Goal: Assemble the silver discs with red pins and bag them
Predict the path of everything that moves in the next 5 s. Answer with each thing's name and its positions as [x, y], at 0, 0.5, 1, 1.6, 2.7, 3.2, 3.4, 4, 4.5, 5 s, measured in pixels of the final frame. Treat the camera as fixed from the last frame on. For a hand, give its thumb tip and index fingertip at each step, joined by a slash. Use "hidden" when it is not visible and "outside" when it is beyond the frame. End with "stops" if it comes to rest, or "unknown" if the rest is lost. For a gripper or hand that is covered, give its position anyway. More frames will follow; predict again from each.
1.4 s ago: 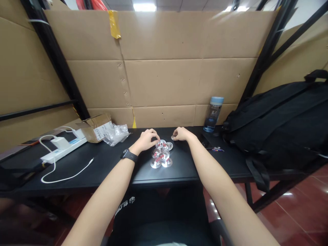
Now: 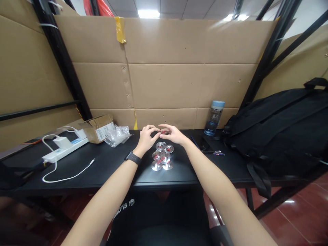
silver disc: [164, 131] [163, 133] [173, 135] [175, 140] hidden hidden hidden hidden hidden hidden
silver disc: [160, 146] [160, 146] [160, 146] [160, 147] [162, 133] [163, 132] [169, 130] [175, 140] [175, 140] hidden
silver disc: [163, 145] [163, 145] [163, 145] [163, 145] [163, 145] [163, 145] [163, 145] [163, 145] [162, 145] [163, 136]
red pin: hidden hidden hidden hidden [159, 133] [157, 132] [149, 134] hidden hidden hidden
left hand: [159, 133]/[159, 132] [158, 136]/[159, 136] [147, 138]/[147, 140] [159, 147]/[161, 148] [157, 133]/[158, 134] [154, 131]/[155, 134] [148, 133]/[148, 136] [151, 142]/[151, 142] [162, 146]/[162, 148] [158, 136]/[159, 138]
right hand: [160, 136]/[158, 127] [159, 140]/[159, 129] [171, 138]/[171, 134] [173, 140]/[174, 138] [157, 140]/[156, 130] [158, 138]/[159, 131] [165, 136]/[167, 130] [175, 139]/[176, 139] [174, 139]/[175, 137] [159, 142]/[157, 134]

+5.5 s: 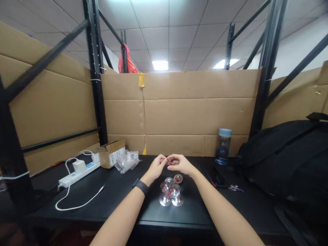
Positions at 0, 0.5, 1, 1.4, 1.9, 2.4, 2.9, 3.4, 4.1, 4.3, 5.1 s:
silver disc: [172, 162] [171, 162] [175, 159] [185, 168] [185, 168] [184, 168] hidden hidden hidden hidden hidden
silver disc: [169, 182] [169, 182] [169, 182] [169, 182] [169, 182] [169, 183] [163, 178] [169, 167] [169, 160] [170, 160] [177, 154]
silver disc: [165, 187] [165, 187] [165, 187] [165, 187] [165, 187] [165, 187] [167, 175] stops
red pin: hidden [168, 163] [163, 165] [157, 167] hidden hidden hidden hidden hidden hidden hidden
left hand: [168, 159]/[166, 162] [167, 166]/[167, 164] [160, 164]/[162, 164] [158, 166]/[156, 165] [172, 186]/[175, 185] [167, 187]/[172, 183] [162, 182]/[162, 179] [163, 164]/[166, 163] [163, 159]/[165, 158] [165, 162]/[166, 161] [157, 160]/[156, 159]
right hand: [168, 169]/[167, 161] [167, 170]/[167, 161] [172, 164]/[173, 158] [184, 165]/[185, 163] [182, 166]/[182, 164] [182, 167]/[182, 165] [180, 164]/[180, 162] [166, 175]/[164, 169] [167, 164]/[167, 157] [165, 162]/[166, 157] [174, 159]/[173, 153]

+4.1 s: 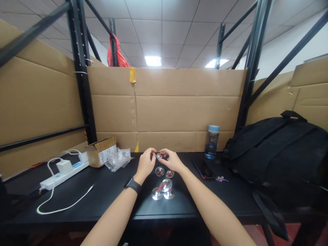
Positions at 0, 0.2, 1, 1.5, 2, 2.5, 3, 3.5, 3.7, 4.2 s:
silver disc: [161, 156] [162, 156] [169, 150] [176, 163] hidden hidden hidden hidden hidden hidden
silver disc: [160, 172] [160, 172] [160, 172] [161, 171] [160, 170] [159, 167] [163, 160] [174, 158] [175, 163] [176, 163]
left hand: [155, 156]/[157, 154] [158, 158]/[159, 157] [149, 157]/[148, 156] [160, 173]/[161, 170] [162, 171]/[159, 171] [161, 169]/[160, 165] [156, 161]/[159, 160] [148, 160]/[147, 159] [153, 164]/[154, 163] [169, 174]/[168, 177]
right hand: [159, 161]/[159, 154] [158, 158]/[159, 153] [166, 155]/[165, 149] [173, 163]/[173, 161] [168, 165]/[166, 159] [163, 169]/[160, 164] [160, 168]/[158, 160] [172, 158]/[173, 156] [173, 162]/[174, 160] [175, 162]/[176, 159]

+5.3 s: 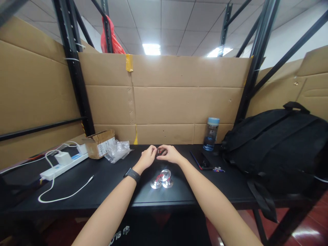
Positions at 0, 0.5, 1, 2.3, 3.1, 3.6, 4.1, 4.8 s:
silver disc: [161, 151] [166, 147] [162, 151] [174, 154] hidden hidden hidden hidden
silver disc: [161, 177] [161, 177] [161, 177] [161, 176] [161, 157] [161, 149] [162, 151] [170, 148]
left hand: [155, 150]/[156, 152] [155, 150]/[156, 153] [156, 151]/[157, 152] [161, 177]/[164, 175] [159, 155]/[158, 152] [155, 151]/[156, 150] [156, 154]/[158, 154] [149, 154]/[149, 155]
right hand: [158, 159]/[157, 150] [163, 154]/[162, 148] [159, 157]/[156, 151] [171, 153]/[171, 151] [160, 165]/[158, 159] [159, 154]/[160, 149] [159, 158]/[158, 151] [168, 153]/[168, 148]

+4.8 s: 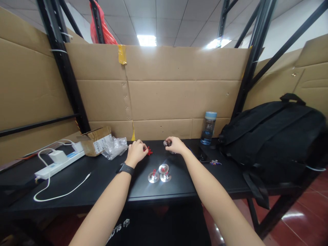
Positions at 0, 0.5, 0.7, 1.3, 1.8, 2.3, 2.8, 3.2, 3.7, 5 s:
silver disc: [168, 143] [172, 148] [172, 148] [173, 150] hidden hidden hidden hidden hidden hidden
silver disc: [163, 169] [163, 169] [163, 169] [164, 169] [161, 157] [158, 146] [159, 147] [160, 149] [165, 149] [174, 150]
red pin: [163, 169] [163, 169] [163, 169] [164, 168] [161, 158] hidden hidden hidden [154, 147] hidden
left hand: [147, 149]/[147, 151] [146, 152]/[146, 153] [145, 151]/[146, 152] [164, 169]/[165, 168] [160, 157]/[161, 158] [154, 147]/[155, 147] [152, 148]/[153, 149] [153, 149]/[154, 150] [151, 148]/[151, 149] [161, 164]/[162, 163]
right hand: [166, 148]/[166, 143] [171, 147]/[172, 146] [171, 148]/[172, 146] [172, 149]/[172, 147] [167, 150]/[164, 146] [156, 154]/[153, 144] [159, 155]/[155, 146] [161, 156]/[156, 148] [167, 156]/[162, 147] [187, 150]/[196, 144]

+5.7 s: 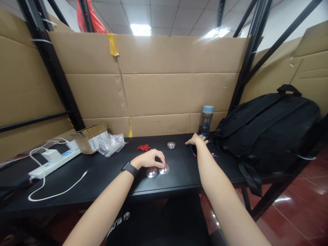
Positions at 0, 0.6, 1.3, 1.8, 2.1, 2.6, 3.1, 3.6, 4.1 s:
silver disc: [163, 169] [157, 146] [157, 140] [158, 141] [166, 137] [170, 144] hidden hidden hidden
silver disc: [151, 172] [151, 172] [151, 172] [151, 172] [151, 172] [151, 172] [152, 170] [155, 148] [155, 149]
red pin: [165, 166] [154, 144] [156, 140] [154, 141] [148, 146] hidden hidden hidden hidden
red pin: [152, 167] [152, 167] [152, 167] [152, 167] [152, 167] [152, 167] [153, 165] [152, 146] [152, 146]
left hand: [166, 167]/[165, 166] [154, 144]/[155, 144] [153, 144]/[154, 143] [152, 143]/[152, 143] [146, 145]/[146, 146] [154, 152]/[154, 151] [155, 165]/[154, 164] [153, 147]/[153, 149] [153, 146]/[153, 148]
right hand: [184, 143]/[193, 135] [154, 154]/[154, 148] [152, 151]/[153, 140] [153, 150]/[154, 140] [162, 142]/[165, 136] [169, 142]/[170, 141] [164, 145]/[164, 140] [154, 158]/[152, 152] [153, 157]/[153, 150]

